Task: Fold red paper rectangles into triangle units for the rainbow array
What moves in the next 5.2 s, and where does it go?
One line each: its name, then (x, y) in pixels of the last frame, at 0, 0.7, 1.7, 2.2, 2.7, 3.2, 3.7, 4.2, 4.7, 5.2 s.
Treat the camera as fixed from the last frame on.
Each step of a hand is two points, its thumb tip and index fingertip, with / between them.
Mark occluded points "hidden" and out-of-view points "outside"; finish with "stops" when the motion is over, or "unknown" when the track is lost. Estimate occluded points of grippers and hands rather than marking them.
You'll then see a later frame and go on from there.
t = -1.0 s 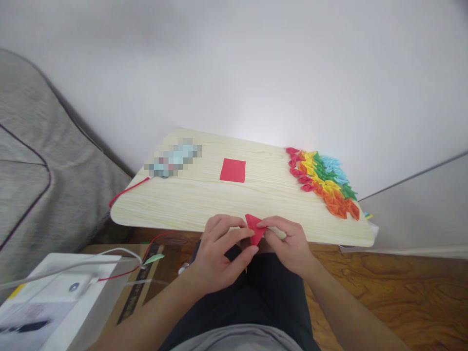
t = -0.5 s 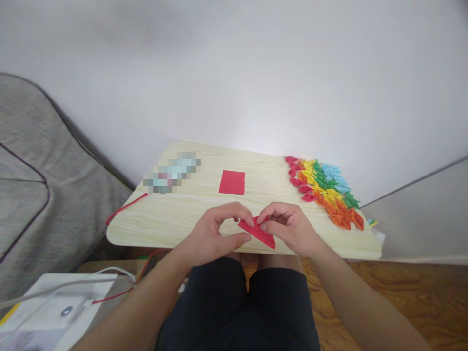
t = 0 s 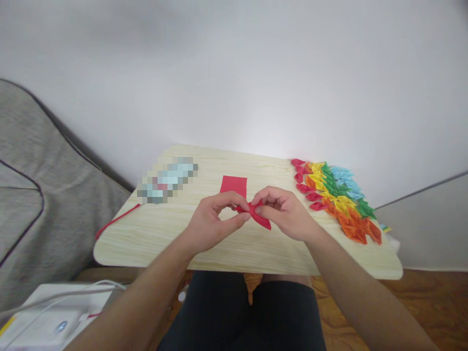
folded red paper: (256, 215) (250, 211) (248, 203) (245, 202) (246, 204) (246, 202) stops
left hand: (249, 217)/(249, 213) (245, 215)/(248, 208) (244, 207)/(242, 207) (244, 206)/(241, 205) (247, 207)/(242, 203) (245, 205)/(241, 196) (247, 208)/(244, 195) (246, 207)/(245, 204) (243, 205)/(243, 201) (242, 204)/(241, 199)
right hand: (257, 212)/(254, 207) (251, 206)/(249, 202) (250, 210)/(251, 201) (251, 205)/(251, 205) (250, 209)/(252, 203) (250, 208)/(254, 204) (250, 210)/(252, 194) (251, 208)/(253, 194) (254, 205)/(252, 193) (258, 202)/(257, 190)

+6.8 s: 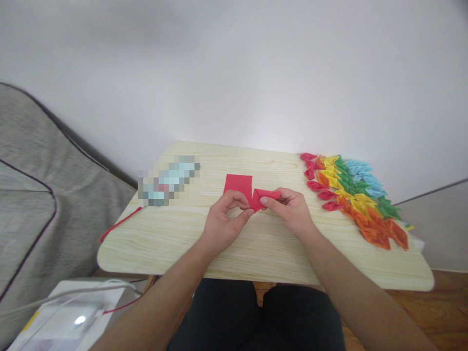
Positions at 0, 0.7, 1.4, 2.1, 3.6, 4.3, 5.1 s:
folded red paper: (260, 199) (257, 216) (261, 239) (262, 237) (262, 237) (261, 249) (263, 280)
left hand: (254, 211)/(248, 205) (252, 223)/(254, 223) (252, 248)/(251, 251) (257, 245)/(253, 248) (256, 242)/(256, 240) (247, 253)/(255, 253) (245, 286)/(256, 283)
right hand: (261, 200)/(264, 203) (262, 220)/(260, 222) (272, 248)/(270, 248) (270, 240)/(275, 243) (270, 240)/(274, 238) (277, 247)/(271, 247) (272, 282)/(268, 285)

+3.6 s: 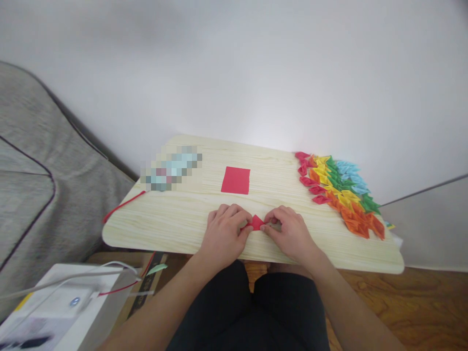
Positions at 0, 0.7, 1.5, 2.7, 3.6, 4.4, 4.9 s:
folded red paper: (257, 223) (255, 233) (255, 254) (276, 231) (264, 238) (235, 267) (258, 292)
left hand: (251, 227)/(251, 225) (242, 236)/(249, 236) (240, 258)/(249, 256) (252, 236)/(257, 236) (248, 249)/(251, 238) (213, 263)/(232, 235) (236, 310)/(250, 257)
right hand: (264, 226)/(267, 225) (269, 232)/(264, 232) (263, 257)/(260, 258) (293, 235)/(295, 246) (278, 256)/(279, 251) (248, 314)/(236, 288) outside

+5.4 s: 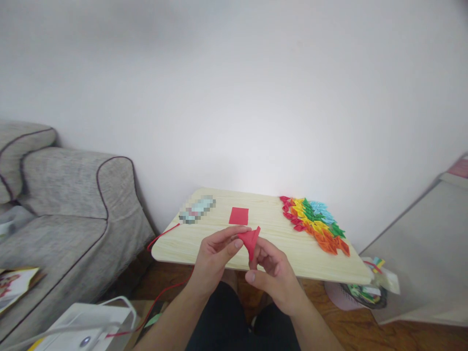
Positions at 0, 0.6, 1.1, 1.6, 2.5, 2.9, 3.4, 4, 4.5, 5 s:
left hand: (243, 241)/(245, 229) (249, 251)/(255, 241) (249, 249)/(255, 241) (247, 247)/(250, 242) (250, 239)/(247, 251) (250, 239)/(245, 253) (248, 238)/(242, 254) (251, 247)/(250, 255) (249, 245)/(249, 252) (249, 244)/(245, 253)
right hand: (246, 276)/(244, 241) (255, 251)/(250, 244) (258, 247)/(256, 253) (257, 246)/(258, 250) (257, 240)/(254, 246) (257, 240)/(256, 247) (255, 241)/(256, 254) (256, 243)/(254, 248) (256, 244)/(254, 245) (255, 246)/(254, 241)

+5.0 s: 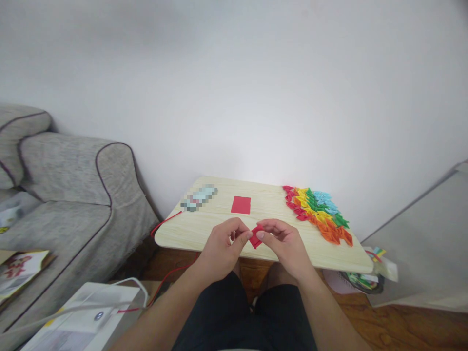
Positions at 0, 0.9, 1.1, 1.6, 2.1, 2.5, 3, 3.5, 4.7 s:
left hand: (252, 232)/(248, 241) (251, 230)/(249, 237) (251, 229)/(249, 237) (254, 230)/(253, 223) (253, 232)/(254, 229) (254, 244)/(257, 244) (254, 244)/(256, 246) (253, 241)/(255, 243) (253, 239)/(252, 240)
right hand: (258, 234)/(257, 230) (254, 243)/(253, 245) (260, 239)/(258, 226) (261, 233)/(260, 228) (259, 233)/(258, 231) (264, 244)/(260, 243) (265, 244)/(263, 243) (266, 243)/(263, 244) (262, 240)/(264, 240)

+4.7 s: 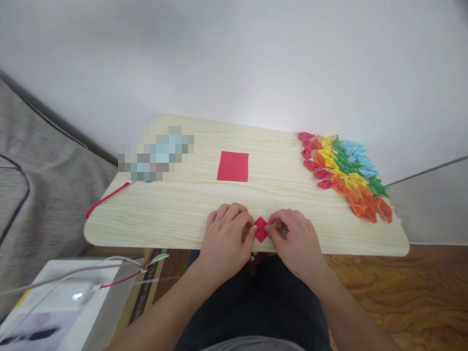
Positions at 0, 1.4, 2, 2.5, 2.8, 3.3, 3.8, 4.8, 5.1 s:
folded red paper: (260, 229) (262, 229) (272, 220) (264, 230) stops
left hand: (255, 227)/(253, 229) (257, 226)/(262, 223) (259, 223)/(263, 214) (254, 234)/(258, 236) (256, 233)/(257, 236) (255, 231)/(254, 235) (258, 229)/(255, 232) (255, 229)/(265, 221) (257, 230)/(266, 224)
right hand: (268, 226)/(271, 226) (270, 227)/(271, 224) (275, 223)/(271, 223) (275, 238)/(269, 234) (274, 236)/(271, 234) (273, 227)/(274, 230) (271, 224)/(275, 229) (275, 228)/(272, 228) (276, 231)/(272, 229)

